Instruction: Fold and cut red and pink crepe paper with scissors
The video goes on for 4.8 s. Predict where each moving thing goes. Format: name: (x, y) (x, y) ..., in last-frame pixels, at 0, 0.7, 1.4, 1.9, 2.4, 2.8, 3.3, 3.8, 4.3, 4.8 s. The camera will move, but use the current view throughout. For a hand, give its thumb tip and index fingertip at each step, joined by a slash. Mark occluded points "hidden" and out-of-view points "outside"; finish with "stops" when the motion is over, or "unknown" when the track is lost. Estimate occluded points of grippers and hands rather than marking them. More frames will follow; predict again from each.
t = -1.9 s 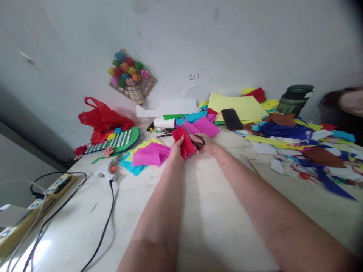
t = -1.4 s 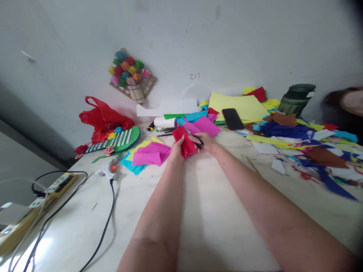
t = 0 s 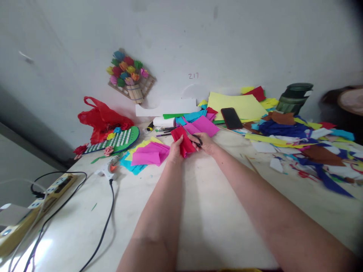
red crepe paper piece: (184, 141) (183, 142) (184, 142) (184, 142) (184, 142) (184, 142) (180, 141) (181, 145) (182, 152) (184, 152)
black-handled scissors: (193, 137) (194, 138) (194, 136) (193, 136) (193, 136) (193, 133) (203, 133) (220, 138) (224, 142) (224, 144)
left hand: (184, 136)/(185, 136) (183, 137)/(185, 137) (184, 138)/(186, 136) (184, 138)/(185, 136) (185, 137)/(186, 136) (183, 137)/(185, 135) (181, 136)/(182, 136) (182, 140)/(182, 139) (183, 147)/(182, 146) (186, 148)/(185, 147)
right hand: (188, 137)/(192, 142) (190, 137)/(190, 142) (189, 136)/(193, 142) (189, 138)/(193, 141) (187, 138)/(193, 142) (193, 131)/(189, 137) (197, 132)/(201, 133) (217, 141)/(222, 142) (225, 147)/(229, 144) (225, 147)/(231, 144)

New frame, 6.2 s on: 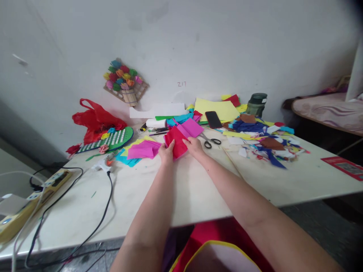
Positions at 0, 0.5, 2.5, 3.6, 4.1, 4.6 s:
left hand: (175, 140)/(172, 143) (177, 142)/(176, 140) (171, 137)/(175, 138) (165, 139)/(167, 140) stops
right hand: (183, 140)/(188, 146) (186, 139)/(191, 144) (186, 136)/(191, 142) (184, 139)/(183, 133) (183, 150)/(178, 136) (183, 148)/(178, 138)

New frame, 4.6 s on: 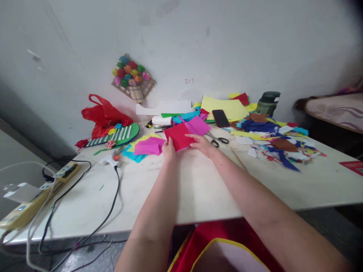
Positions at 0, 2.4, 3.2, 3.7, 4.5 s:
red crepe paper piece: (179, 137) (191, 131) (197, 131) (190, 133) (187, 142)
long pink crepe paper strip: (197, 126) (197, 126) (197, 126) (192, 126) (177, 140)
right hand: (190, 146)/(185, 135) (196, 136)/(196, 134) (207, 127)/(198, 129) (194, 133)/(192, 131) (195, 133)/(190, 136)

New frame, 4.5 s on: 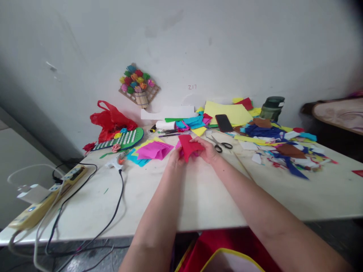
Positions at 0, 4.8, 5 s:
red crepe paper piece: (190, 147) (193, 169) (193, 169)
long pink crepe paper strip: (180, 145) (199, 144) (199, 145)
left hand: (182, 145)/(184, 143) (175, 145)/(174, 148) (176, 145)/(175, 146)
right hand: (198, 138)/(193, 141) (230, 137)/(226, 136) (227, 134)/(231, 133)

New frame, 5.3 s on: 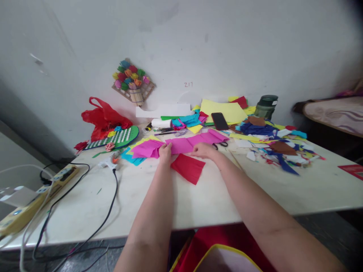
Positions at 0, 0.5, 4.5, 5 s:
red crepe paper piece: (189, 168) (190, 170) (185, 146) (185, 147)
right hand: (188, 154)/(195, 155) (190, 161)/(194, 158) (192, 145)/(190, 140) unknown

